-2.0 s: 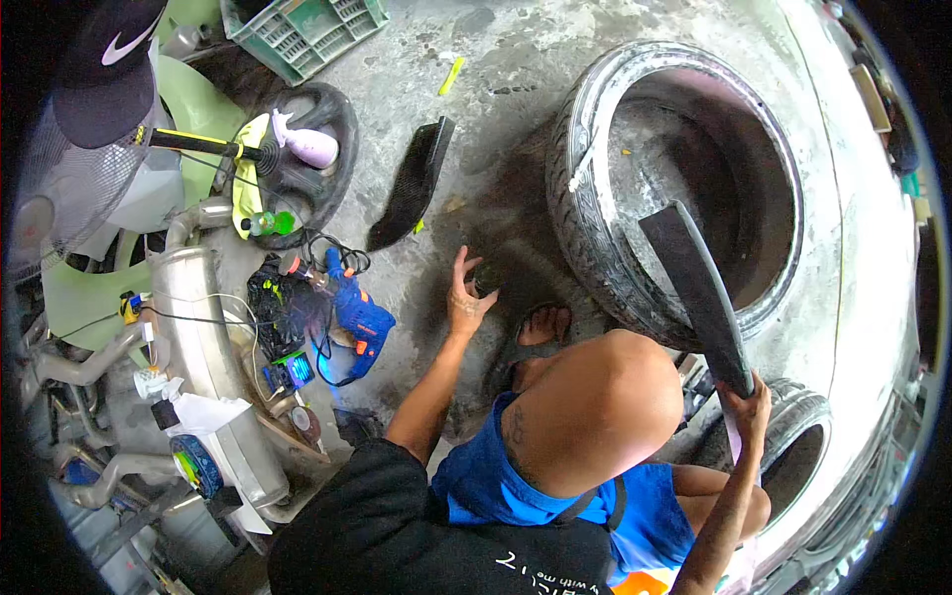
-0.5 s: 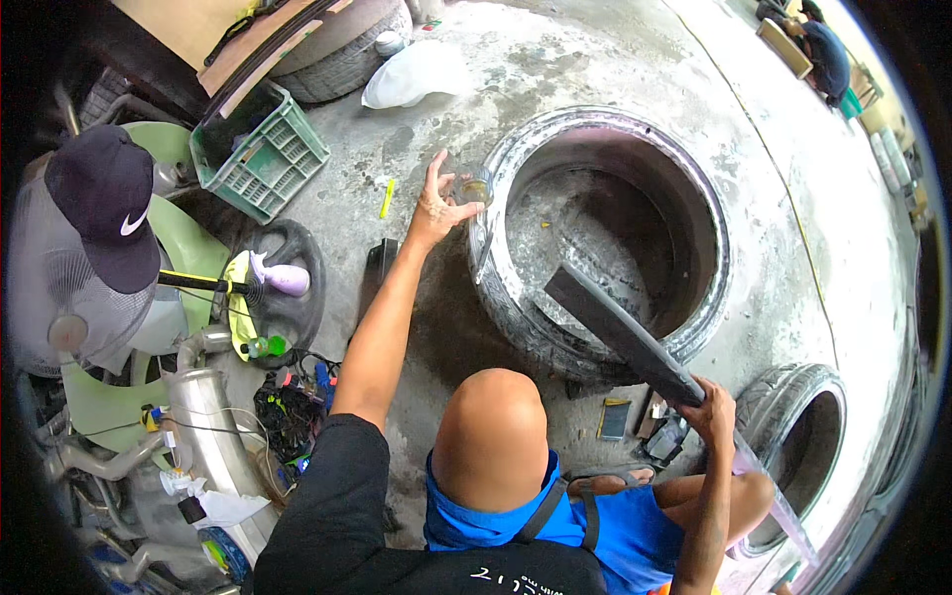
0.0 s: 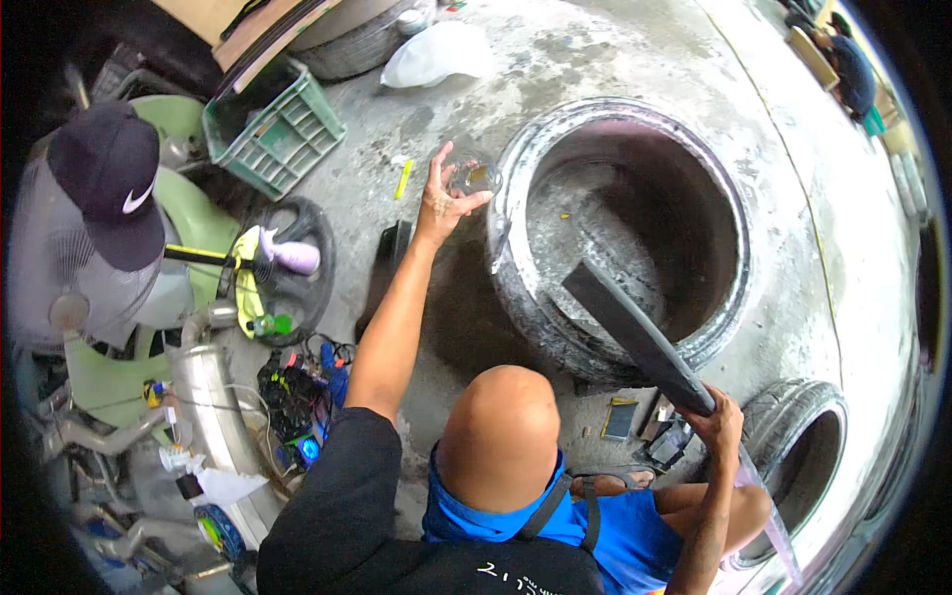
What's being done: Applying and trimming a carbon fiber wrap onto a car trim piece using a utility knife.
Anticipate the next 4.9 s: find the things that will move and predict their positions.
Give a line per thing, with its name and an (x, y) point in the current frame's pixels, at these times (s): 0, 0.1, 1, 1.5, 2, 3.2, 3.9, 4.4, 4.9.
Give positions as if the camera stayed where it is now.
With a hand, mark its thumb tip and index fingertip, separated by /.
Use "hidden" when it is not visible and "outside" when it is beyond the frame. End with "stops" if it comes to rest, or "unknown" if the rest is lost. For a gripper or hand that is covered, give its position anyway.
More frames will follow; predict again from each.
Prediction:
clear plastic cup: (470, 178) (459, 181) (441, 282) hidden hidden hidden hidden hidden hidden
left hand: (488, 197)/(452, 145) (472, 204)/(431, 157) (446, 324)/(421, 307) (364, 453)/(389, 455) (603, 411)/(570, 416) (673, 353)/(673, 350) stops
right hand: (685, 413)/(700, 386) (686, 413)/(702, 385) (692, 414)/(709, 389) (671, 399)/(685, 372) (665, 393)/(681, 369) (668, 402)/(682, 377) stops

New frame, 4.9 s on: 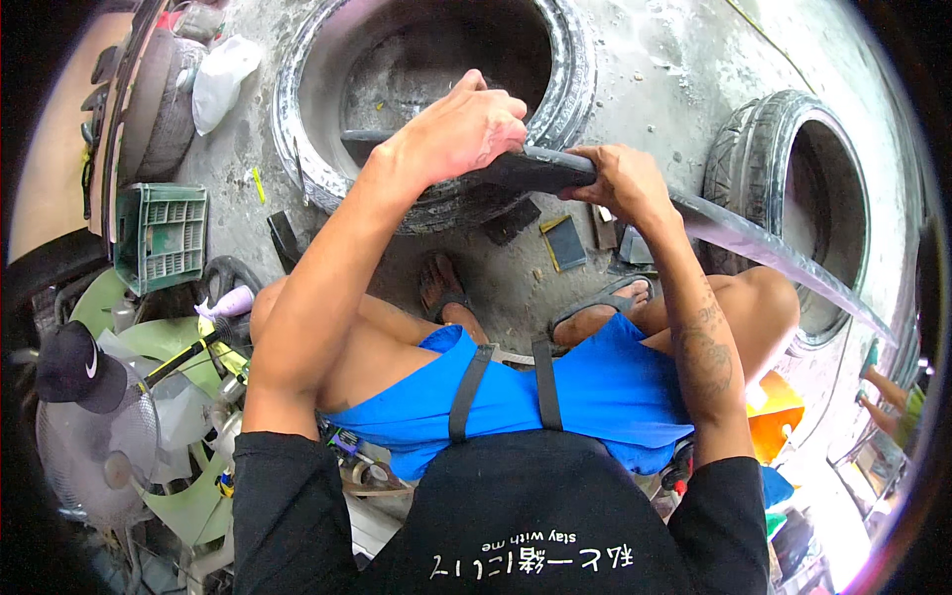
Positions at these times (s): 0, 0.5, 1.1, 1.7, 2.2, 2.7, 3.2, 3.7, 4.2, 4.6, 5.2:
long black car trim piece: (654, 198) (655, 198) (660, 198) (658, 193) (658, 197) (671, 206) (683, 209) (652, 194) stops
small utility knife blade: hidden hidden hidden hidden hidden (539, 151) (548, 140) (486, 81) (319, 75) (468, 170) (521, 153)
left hand: (512, 147)/(509, 148) (512, 146)/(508, 142) (529, 154)/(532, 147) (530, 147)/(534, 141) (527, 156)/(529, 146) (531, 152)/(532, 147) (535, 160)/(534, 154) (479, 92)/(483, 75) (325, 89)/(320, 70) (469, 183)/(473, 170) (522, 152)/(518, 163)
right hand: (568, 195)/(569, 158) (570, 195)/(570, 158) (546, 178)/(569, 161) (548, 169)/(578, 164) (545, 184)/(569, 165) (552, 186)/(566, 154) (557, 201)/(572, 152) (548, 183)/(575, 155) (558, 196)/(565, 158) (543, 180)/(557, 150) (538, 181)/(563, 155)

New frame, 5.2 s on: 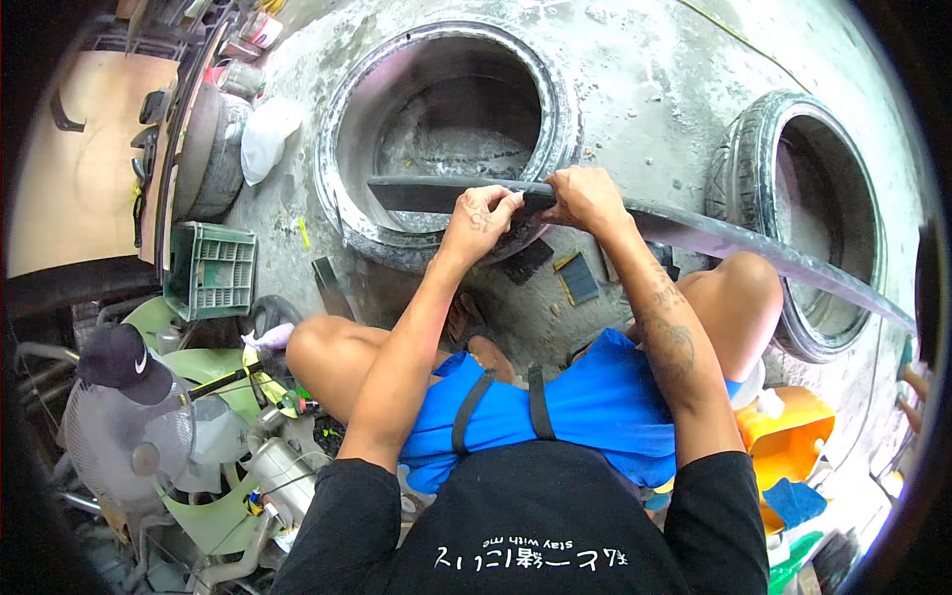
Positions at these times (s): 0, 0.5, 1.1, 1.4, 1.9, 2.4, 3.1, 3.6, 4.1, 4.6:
long black car trim piece: (643, 220) (642, 218) (648, 218) (645, 218) (644, 219) (645, 221) (641, 218) (660, 216) (639, 213) (669, 248)
small utility knife blade: (519, 195) (519, 193) hidden hidden hidden hidden (480, 268) (465, 238) (282, 261) hidden
left hand: (518, 194)/(518, 204) (520, 193)/(516, 203) (522, 192)/(523, 204) (523, 191)/(526, 202) (521, 192)/(521, 206) (525, 196)/(533, 208) (478, 267)/(485, 270) (456, 242)/(460, 232) (285, 268)/(293, 261) (373, 242)/(373, 206)
right hand: (541, 219)/(561, 194) (544, 218)/(561, 196) (542, 217)/(560, 192) (543, 214)/(560, 192) (539, 218)/(558, 193) (542, 218)/(560, 196) (533, 185)/(564, 183) (559, 212)/(554, 182) (579, 233)/(565, 197) (556, 252)/(543, 210)

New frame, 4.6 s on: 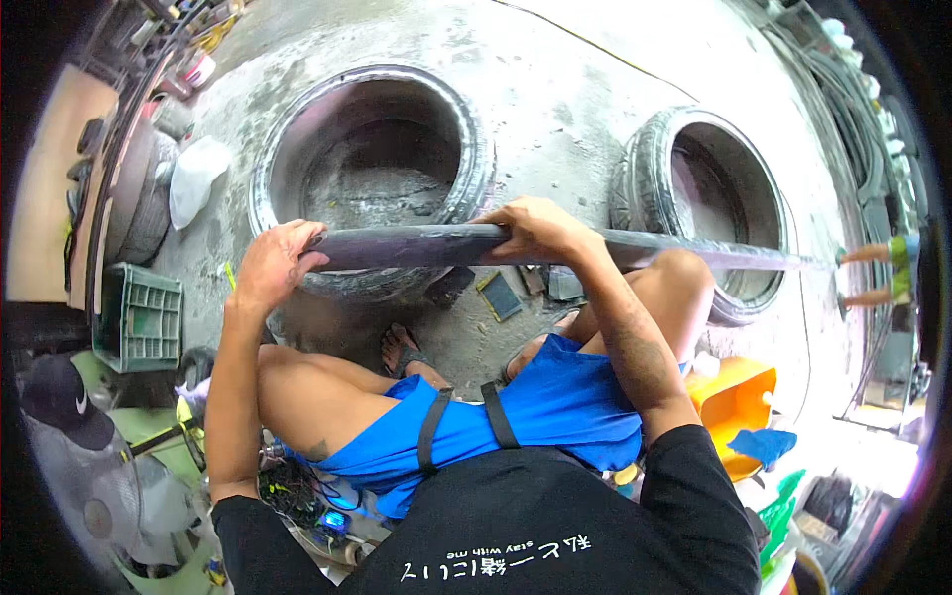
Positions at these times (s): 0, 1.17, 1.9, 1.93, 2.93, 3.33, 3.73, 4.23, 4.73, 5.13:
left hand: (323, 263)/(323, 227) (457, 208)/(450, 212) (455, 205)/(445, 211) (457, 204)/(446, 209) (456, 217)/(461, 211) (495, 207)/(489, 214) (507, 210)/(491, 214) (506, 209)/(492, 212) (511, 208)/(494, 218) (478, 209)/(473, 219)
right hand: (495, 262)/(480, 227) (539, 240)/(535, 210) (539, 244)/(525, 213) (539, 244)/(525, 213) (538, 244)/(523, 210) (538, 243)/(522, 211) (534, 244)/(520, 211) stops

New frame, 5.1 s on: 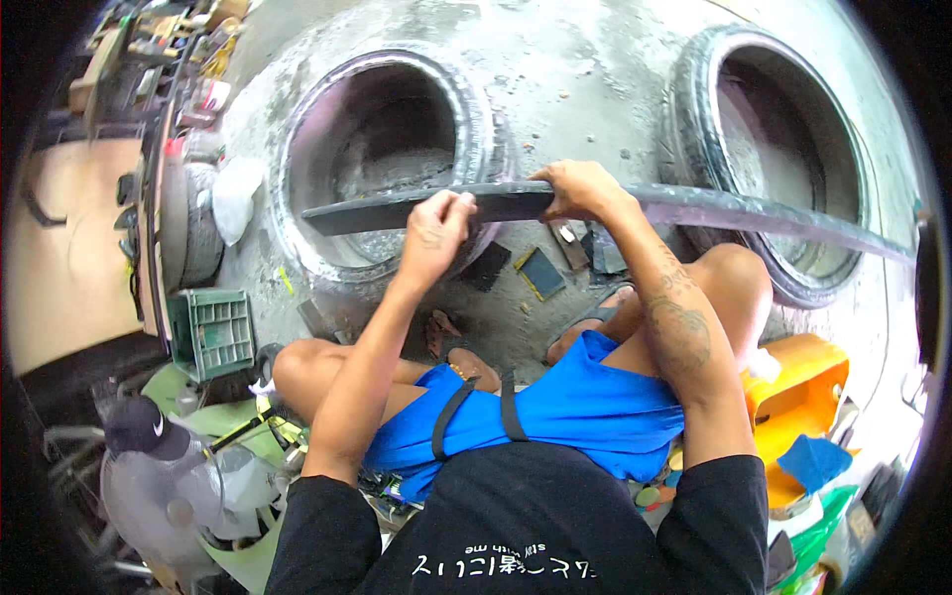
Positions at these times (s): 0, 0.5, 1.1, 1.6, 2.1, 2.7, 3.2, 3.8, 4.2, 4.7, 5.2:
long black car trim piece: (631, 202) (597, 193) (600, 197) (592, 197) (610, 200) (620, 200) (569, 190) (609, 188) (582, 181) stops
small utility knife blade: hidden hidden hidden hidden hidden (451, 171) (445, 182) (462, 208) (474, 226) hidden hidden
left hand: (472, 200)/(472, 210) (438, 202)/(425, 177) (459, 196)/(452, 202) (469, 188)/(452, 190) (467, 192)/(448, 193) (452, 174)/(453, 190) (450, 188)/(435, 164) (497, 263)/(490, 251) (470, 232)/(472, 236) (492, 170)/(473, 174) (497, 170)/(477, 174)
right hand: (548, 220)/(529, 184) (534, 214)/(525, 164) (550, 219)/(549, 179) (498, 205)/(525, 182) (483, 202)/(516, 185) (547, 226)/(551, 176) (509, 206)/(512, 172) (627, 214)/(623, 169) (553, 204)/(557, 164) (565, 208)/(579, 171) (565, 208)/(578, 176)

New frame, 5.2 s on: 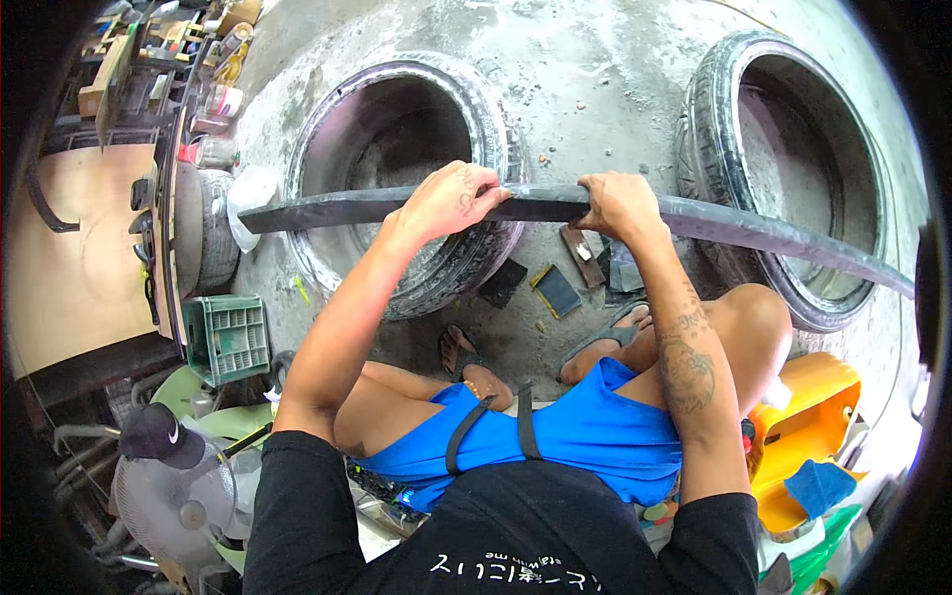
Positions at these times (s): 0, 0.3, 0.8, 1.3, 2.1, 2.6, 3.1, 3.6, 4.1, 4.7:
long black car trim piece: (588, 205) (588, 205) (587, 205) (591, 204) (592, 205) (599, 205) (603, 205) (612, 206) (601, 203) (627, 199)
small utility knife blade: hidden hidden hidden hidden hidden hidden hidden hidden (555, 199) (467, 335)
left hand: (505, 192)/(485, 195) (512, 192)/(493, 194) (509, 193)/(495, 193) (512, 186)/(499, 183) (537, 249)/(542, 240) (571, 201)/(550, 199) (571, 200)/(549, 199) (573, 201)/(553, 203) (555, 208)/(554, 236) (464, 343)/(468, 356)
right hand: (576, 228)/(590, 193) (577, 228)/(589, 191) (576, 228)/(586, 188) (575, 228)/(585, 189) (575, 230)/(589, 191) (579, 230)/(591, 193) (579, 228)/(598, 196) (577, 227)/(595, 196) (571, 227)/(594, 196) (565, 218)/(573, 165)

